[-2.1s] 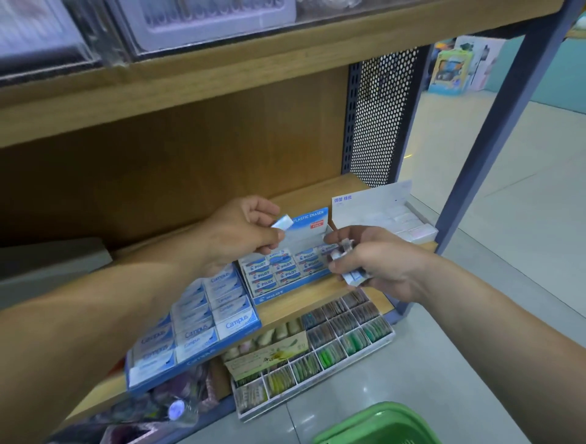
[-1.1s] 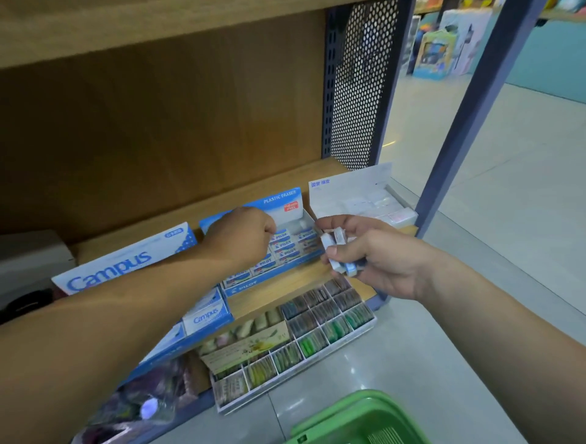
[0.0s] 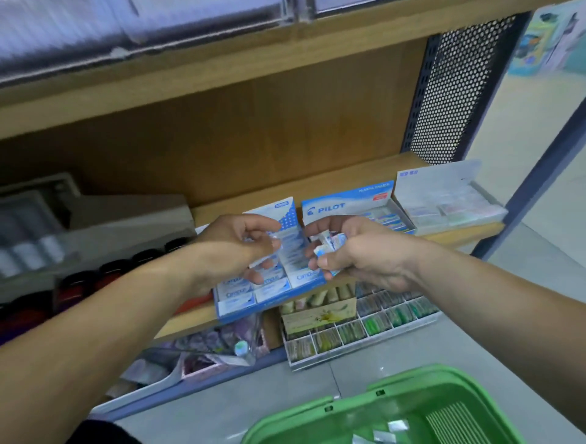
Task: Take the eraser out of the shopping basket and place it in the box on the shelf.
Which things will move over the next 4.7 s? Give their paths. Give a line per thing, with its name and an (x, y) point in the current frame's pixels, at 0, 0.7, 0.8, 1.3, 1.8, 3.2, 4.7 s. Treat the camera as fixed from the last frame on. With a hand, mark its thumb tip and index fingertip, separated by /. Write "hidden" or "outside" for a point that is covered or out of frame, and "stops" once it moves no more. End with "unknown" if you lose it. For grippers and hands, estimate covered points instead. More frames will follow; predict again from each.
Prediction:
handful of blue and white erasers: (330, 244) (314, 245) (315, 246) (337, 234) (371, 227) (422, 216) hidden
small blue and white Pilot eraser: hidden (304, 250) (298, 254) (311, 252) (343, 239) hidden hidden
left hand: (277, 242)/(281, 231) (276, 272)/(273, 268) (273, 258)/(276, 253) (297, 250)/(297, 248) (335, 237)/(333, 236) (377, 204)/(381, 207) (383, 198)/(383, 194)
right hand: (319, 268)/(305, 241) (307, 264)/(296, 244) (303, 267)/(295, 243) (318, 248)/(314, 232) (353, 239)/(350, 230) (416, 222)/(420, 223) (410, 220)/(407, 207)

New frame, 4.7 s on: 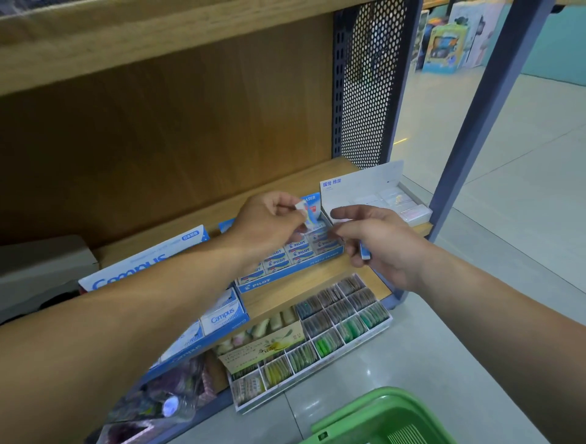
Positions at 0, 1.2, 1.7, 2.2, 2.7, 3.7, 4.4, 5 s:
small blue and white Pilot eraser: (364, 251) (355, 235) (354, 234) (339, 219) (296, 224) hidden hidden hidden
left hand: (303, 213)/(303, 209) (299, 218)/(303, 226) (301, 220)/(302, 224) (291, 216)/(306, 212) (303, 236)/(303, 201) (278, 225)/(291, 222) (281, 226)/(287, 231) (296, 243)/(285, 233)
right hand: (335, 234)/(330, 221) (346, 252)/(342, 221) (347, 252)/(343, 228) (339, 233)/(335, 221) (307, 234)/(305, 227) (315, 235)/(309, 224) (316, 234)/(307, 222) (319, 249)/(324, 227)

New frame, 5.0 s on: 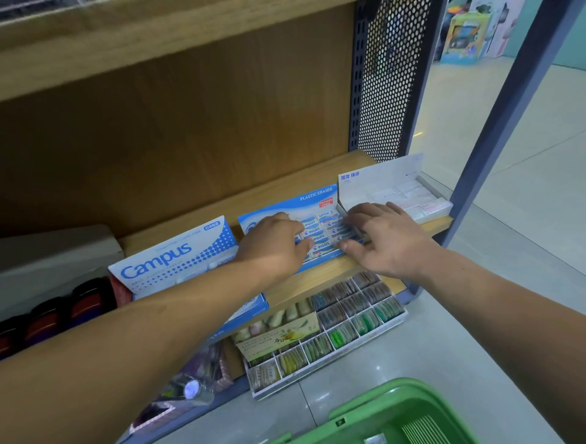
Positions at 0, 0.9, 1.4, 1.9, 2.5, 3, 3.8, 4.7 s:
bunch of blue and white sleeved erasers: hidden outside outside outside outside outside outside (415, 319)
white wrapped eraser: hidden outside outside outside outside outside outside (332, 298)
left hand: (314, 235)/(303, 225) outside outside outside outside outside outside (368, 322)/(367, 323)
right hand: (337, 241)/(342, 220) outside outside/(358, 443) outside outside outside outside (389, 347)/(387, 330)

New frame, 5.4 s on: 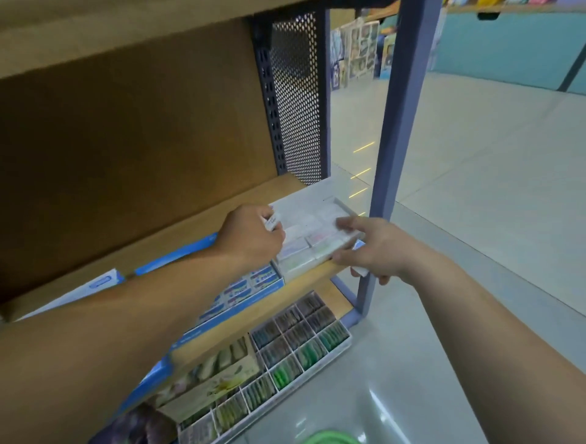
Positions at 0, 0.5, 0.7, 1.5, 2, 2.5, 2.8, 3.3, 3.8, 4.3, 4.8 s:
bunch of blue and white sleeved erasers: (359, 247) (360, 240) (375, 233) (353, 233) (330, 236) (336, 234) (345, 241) (306, 241) (330, 223) (347, 218) (311, 225)
white wrapped eraser: (272, 221) (288, 207) (316, 199) (300, 218) (280, 219) (262, 220) (267, 231) (237, 245) (237, 222) (297, 214) (278, 217)
blue and white Campus eraser: hidden hidden hidden hidden (299, 241) (290, 232) (289, 237) hidden hidden hidden hidden
left hand: (281, 226)/(276, 235) (301, 211)/(295, 215) (327, 205)/(321, 201) (334, 240)/(316, 223) (297, 246)/(296, 216) (284, 230)/(278, 226) (282, 235)/(279, 241) (259, 251)/(267, 251) (269, 230)/(261, 228) (309, 221)/(304, 226) (303, 213)/(302, 219)
right hand: (334, 255)/(337, 222) (332, 245)/(332, 215) (348, 237)/(357, 234) (320, 225)/(322, 216) (302, 224)/(315, 227) (306, 215)/(318, 226) (323, 243)/(321, 231) (289, 258)/(296, 229) (319, 239)/(315, 225) (343, 227)/(346, 226) (321, 235)/(324, 226)

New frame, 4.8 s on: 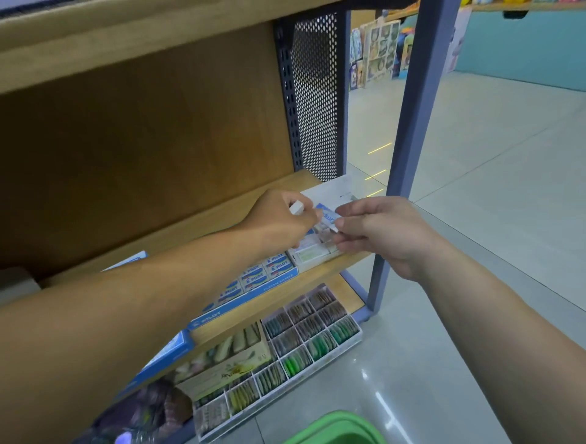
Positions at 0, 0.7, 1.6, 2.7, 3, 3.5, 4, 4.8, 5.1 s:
bunch of blue and white sleeved erasers: (328, 218) (104, 336) hidden hidden hidden hidden hidden hidden hidden
white wrapped eraser: (297, 208) (68, 307) (58, 346) (48, 327) (112, 296) (173, 265) (163, 279) (142, 307) (98, 329)
small blue and white Pilot eraser: hidden hidden hidden (128, 303) (153, 286) hidden hidden hidden hidden
left hand: (320, 206)/(319, 211) (115, 314)/(116, 298) (76, 367)/(69, 361) (84, 321)/(90, 321) (150, 293)/(147, 288) (190, 271)/(186, 270) (202, 264)/(212, 266) (147, 311)/(146, 296) (110, 324)/(110, 304)
right hand: (337, 227)/(340, 219) (106, 340)/(118, 326) (118, 384)/(109, 340) (141, 309)/(137, 293) (166, 295)/(164, 280) (251, 278)/(250, 260) (238, 283)/(253, 269) (155, 303)/(157, 294) (159, 308)/(160, 305)

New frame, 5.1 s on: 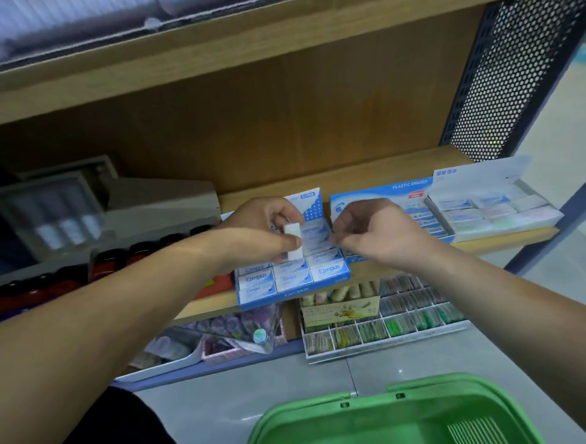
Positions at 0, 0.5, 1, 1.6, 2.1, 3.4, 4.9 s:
white wrapped eraser: (293, 240) (395, 210) (431, 206) (468, 202) hidden hidden hidden
blue and white Campus eraser: hidden hidden hidden hidden hidden (469, 187) (296, 244)
left hand: (303, 239)/(304, 223) (389, 211)/(380, 202) (456, 197)/(457, 194) (456, 201)/(458, 193) (509, 188)/(506, 178) (472, 190)/(469, 185) (300, 254)/(298, 244)
right hand: (334, 237)/(338, 235) (432, 220)/(427, 218) (487, 220)/(506, 202) (499, 225)/(493, 212) (549, 224)/(556, 209) (516, 209)/(512, 200) (332, 269)/(332, 234)

